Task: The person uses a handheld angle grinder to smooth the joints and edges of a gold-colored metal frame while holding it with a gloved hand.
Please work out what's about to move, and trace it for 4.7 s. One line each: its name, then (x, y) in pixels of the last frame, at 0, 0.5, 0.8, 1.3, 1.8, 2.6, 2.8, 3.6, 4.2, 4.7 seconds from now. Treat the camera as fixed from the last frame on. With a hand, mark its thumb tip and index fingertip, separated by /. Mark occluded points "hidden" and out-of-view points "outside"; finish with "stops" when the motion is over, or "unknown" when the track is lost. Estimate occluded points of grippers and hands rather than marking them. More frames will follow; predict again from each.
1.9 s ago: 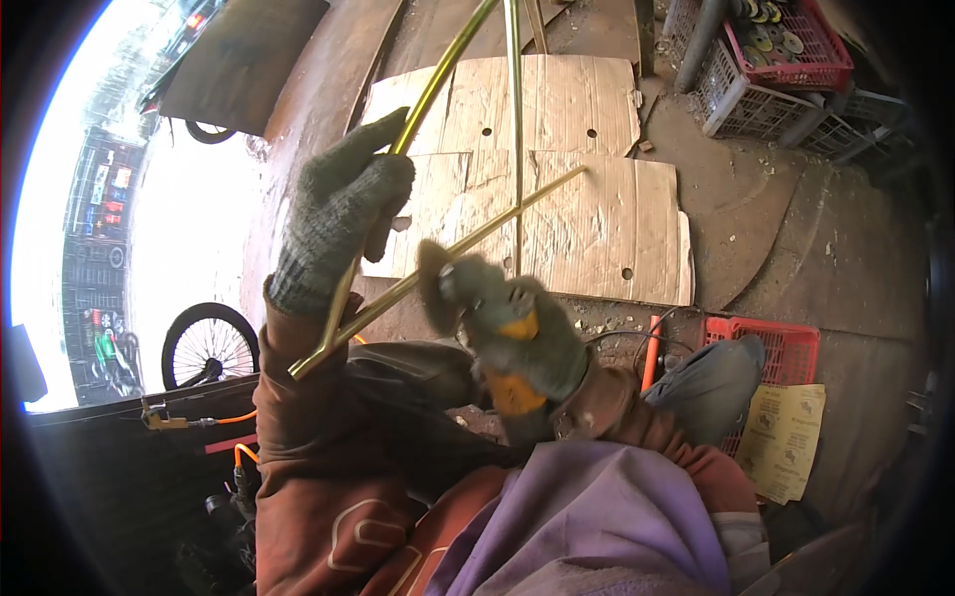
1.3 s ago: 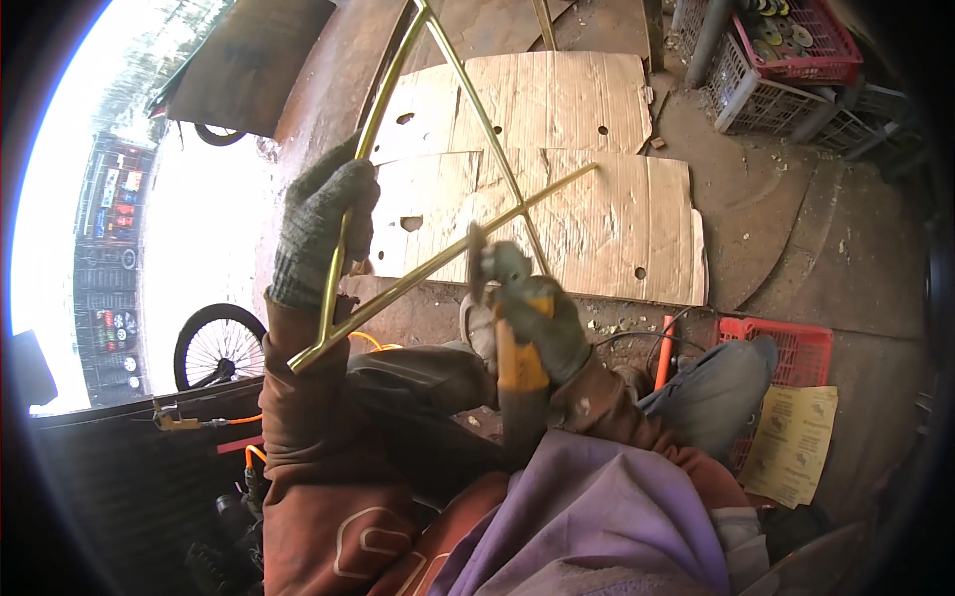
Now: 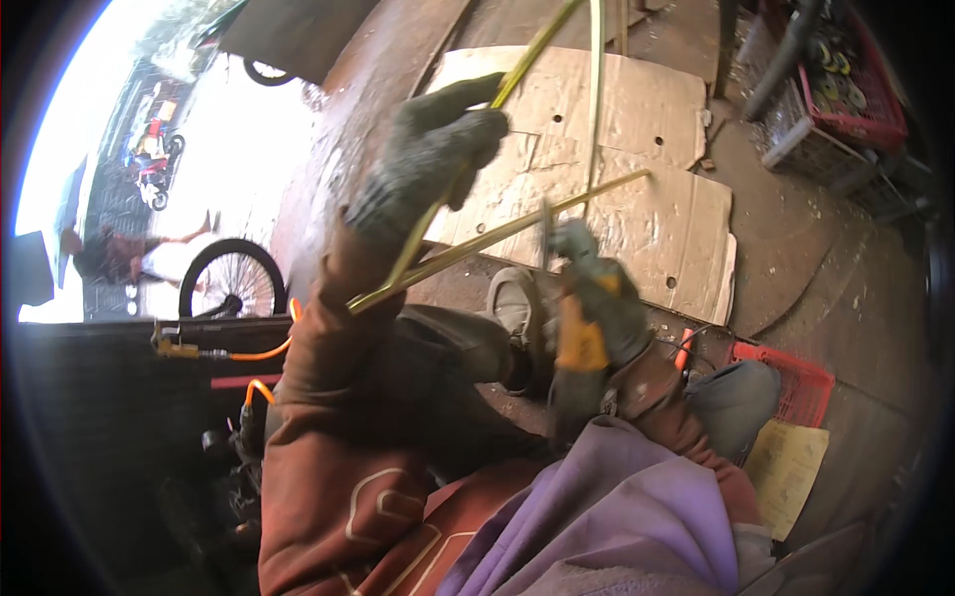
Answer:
gold metal tube frame: (503, 92) (540, 112) (551, 104) (552, 95) (514, 92) (414, 131) (403, 159) (436, 158) (454, 211) (442, 210)
yellow and gray angle grinder: (579, 320) (587, 341) (551, 371) (578, 349) (581, 320) (541, 336) (584, 313) (614, 328) (527, 241) (520, 239)
left hand: (501, 117)/(496, 93) (541, 144)/(542, 106) (543, 136)/(551, 109) (542, 123)/(544, 102) (506, 115)/(511, 95) (421, 110)/(425, 126) (430, 122)/(437, 120) (467, 48)/(467, 42) (399, 59)/(424, 82) (383, 71)/(408, 87)
right hand: (573, 283)/(572, 275) (570, 316)/(577, 285) (527, 372)/(548, 315) (550, 336)/(570, 296) (572, 292)/(575, 274) (523, 303)/(534, 281) (585, 270)/(581, 272) (621, 300)/(614, 284) (532, 201)/(538, 193) (531, 201)/(531, 194)

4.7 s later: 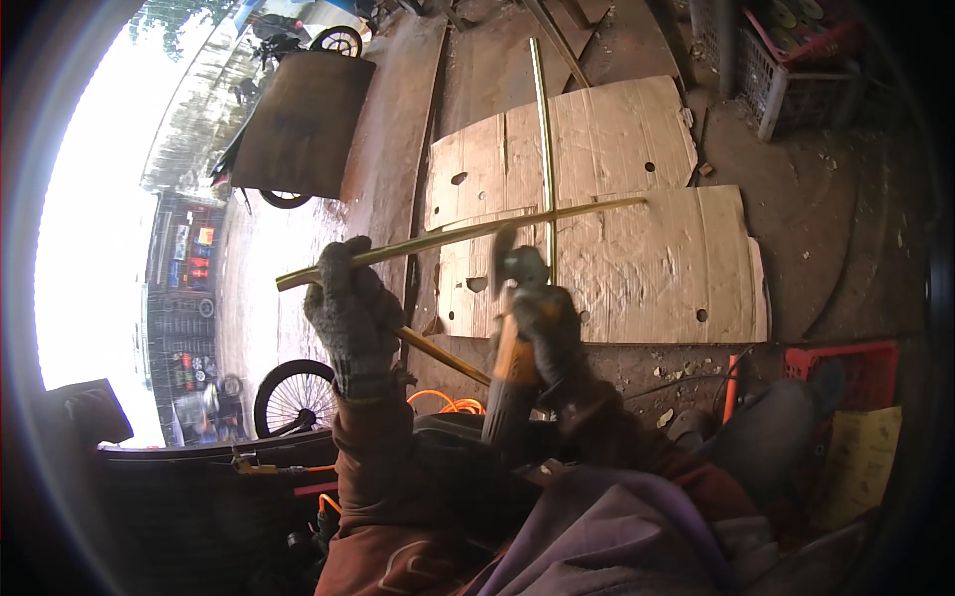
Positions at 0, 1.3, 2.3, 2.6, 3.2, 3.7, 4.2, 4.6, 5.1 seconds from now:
gold metal tube frame: (427, 347) (426, 338) (411, 368) (409, 366) (440, 207) (492, 157) (509, 117) (516, 115) (496, 108)
yellow and gray angle grinder: (516, 343) (560, 320) (556, 353) (564, 355) (629, 363) (717, 249) (723, 128) (751, 153) (733, 132)
left hand: (333, 245)/(365, 243) (349, 242)/(373, 243) (331, 246)/(358, 253) (320, 230)/(355, 230) (374, 114)/(399, 88) (554, 33)/outside (556, 32)/outside (556, 33)/outside (541, 31)/outside
right hand: (515, 305)/(519, 293) (551, 270)/(545, 273) (548, 315)/(549, 310) (564, 308)/(562, 300) (607, 344)/(636, 303) (706, 272)/(729, 192) (713, 160)/(722, 63) (732, 172)/(757, 89) (716, 157)/(734, 54)

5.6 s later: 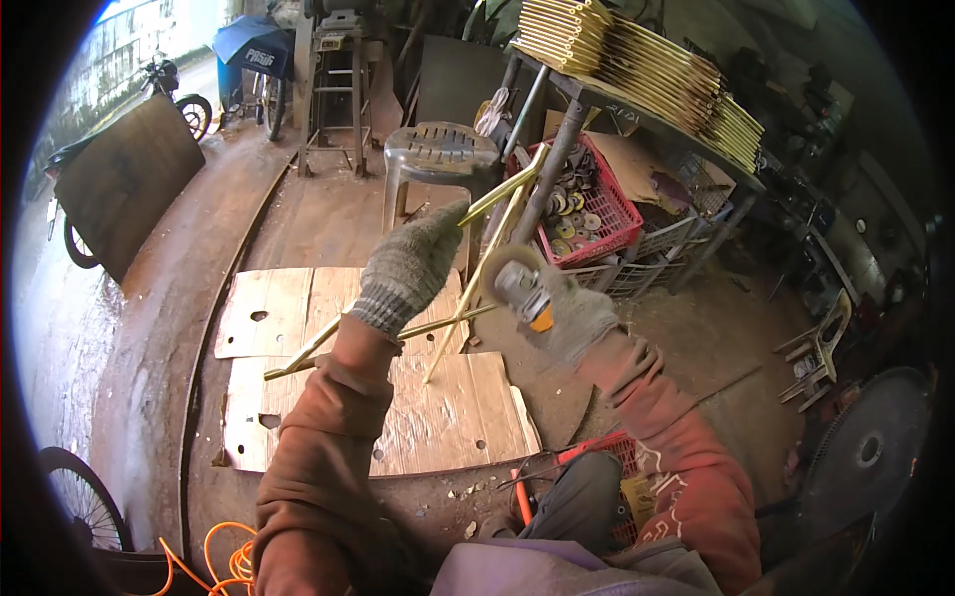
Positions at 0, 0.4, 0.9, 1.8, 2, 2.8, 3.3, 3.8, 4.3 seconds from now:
gold metal tube frame: (403, 268) (386, 259) (310, 350) (297, 371) (302, 373) (311, 369) (280, 395) (292, 358) (315, 350)
yellow and gray angle grinder: (537, 313) (508, 338) (444, 453) (395, 448) (425, 462) (429, 478) (423, 511) (435, 516) (441, 500)
left hand: (455, 232)/(459, 207) (434, 234)/(436, 218) (324, 282)/(326, 254) (279, 299)/(310, 284) (291, 313)/(325, 309) (314, 331)/(322, 283) (290, 356)/(307, 354) (308, 319)/(313, 340) (345, 314)/(346, 309)
right hand: (524, 323)/(542, 273) (494, 353)/(517, 306) (455, 413)/(435, 423) (396, 402)/(377, 390) (432, 413)/(405, 411) (426, 433)/(414, 424) (416, 483)/(399, 464) (422, 493)/(411, 478) (421, 472)/(415, 470)

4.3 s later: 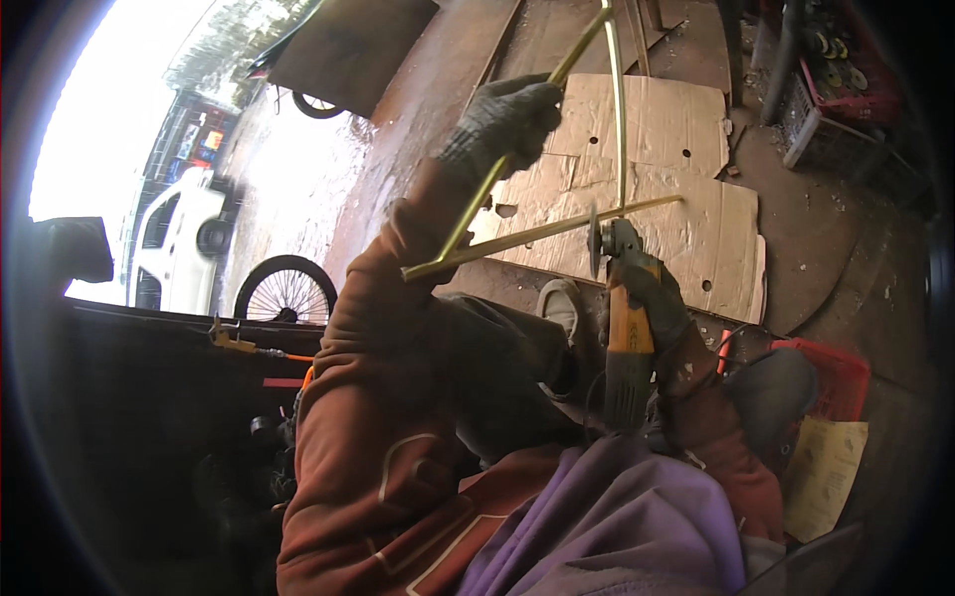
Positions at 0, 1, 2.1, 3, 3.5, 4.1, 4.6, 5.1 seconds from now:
gold metal tube frame: (525, 122) (518, 185) (502, 174) (488, 164) (573, 164) (597, 156) (616, 168) (638, 178)
yellow and gray angle grinder: (628, 316) (553, 371) (604, 343) (608, 337) (636, 344) (654, 321) (665, 326) (701, 350)
left hand: (553, 86)/(562, 86) (538, 145)/(546, 139) (524, 134)/(519, 145) (496, 136)/(510, 141) (591, 152)/(594, 145) (597, 167)/(601, 155) (619, 187)/(617, 167) (660, 192)/(635, 136)
right hand: (619, 276)/(617, 274) (523, 362)/(537, 320) (577, 318)/(583, 301) (595, 312)/(594, 288) (613, 319)/(617, 299) (630, 294)/(641, 279) (636, 302)/(649, 284) (692, 308)/(694, 305)

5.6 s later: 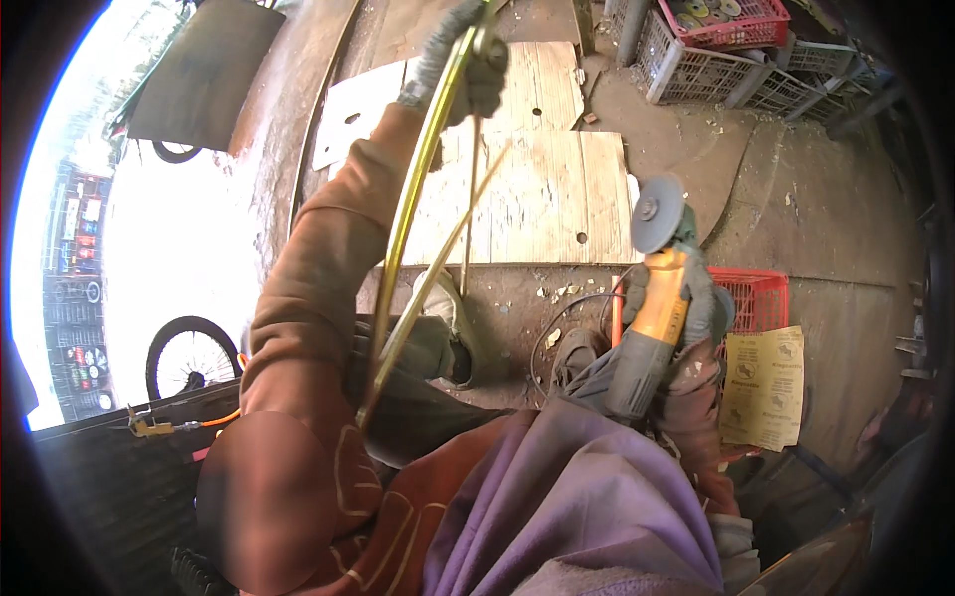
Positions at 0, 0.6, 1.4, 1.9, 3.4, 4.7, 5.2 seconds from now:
gold metal tube frame: (425, 149) (317, 97) (435, 168) (454, 142) (383, 160) (354, 207) (367, 193)
yellow and gray angle grinder: (658, 301) (677, 319) (458, 294) (467, 303) (440, 261) (454, 261) (440, 266)
left hand: outside/(502, 46) outside (544, 125)/(534, 121) (533, 122)/(523, 110) (358, 50)/(356, 71) (309, 112)/(317, 131) (318, 92)/(323, 107)
right hand: (690, 266)/(658, 257) (655, 295)/(637, 282) (425, 262)/(438, 248) (429, 266)/(443, 240) (421, 263)/(440, 245) (440, 255)/(456, 233) (441, 259)/(455, 242)

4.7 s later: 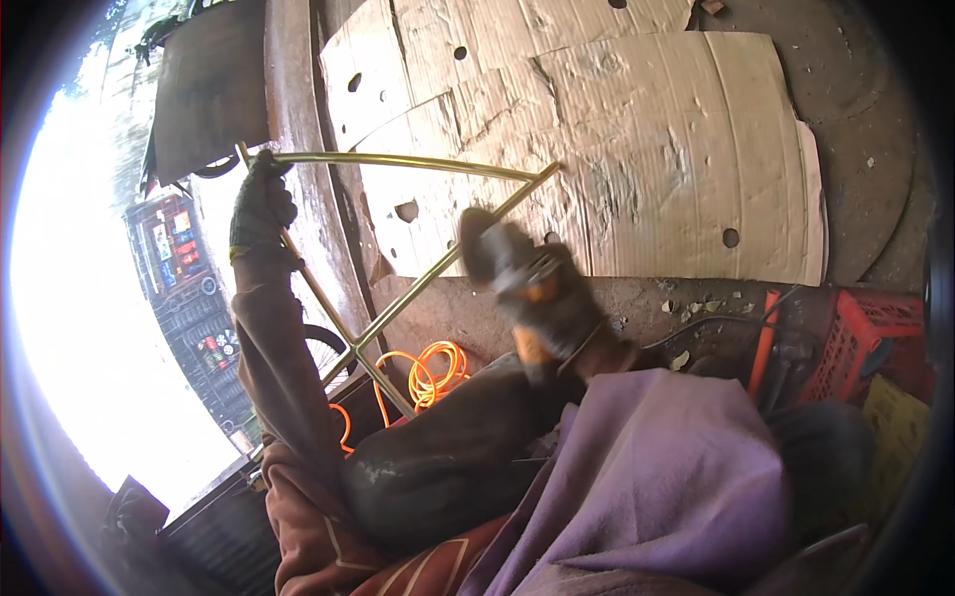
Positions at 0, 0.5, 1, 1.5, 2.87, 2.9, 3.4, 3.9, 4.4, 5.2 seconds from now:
gold metal tube frame: (380, 231) (383, 221) (334, 203) (372, 226) (348, 210) (348, 210) (329, 247) (341, 355) (317, 380) (335, 342)
yellow and gray angle grinder: (525, 305) (507, 313) (515, 308) (519, 308) (551, 299) (543, 303) (574, 295) (561, 324) (525, 371) (497, 413)
left hand: (264, 150)/(287, 164) (246, 136)/(267, 146) (187, 106)/(233, 106) (273, 140)/(304, 128) (218, 120)/(252, 112) (217, 120)/(251, 112) (197, 150)/(228, 136) (221, 40)/(295, 109) (167, 14)/(231, 125) (191, 63)/(225, 127)
right hand: (503, 297)/(521, 260) (505, 305)/(525, 265) (512, 293)/(542, 261) (509, 302)/(537, 270) (526, 276)/(554, 252) (513, 284)/(543, 257) (552, 262)/(576, 247) (516, 301)/(535, 282) (484, 343)/(501, 316) (466, 407)/(477, 366)

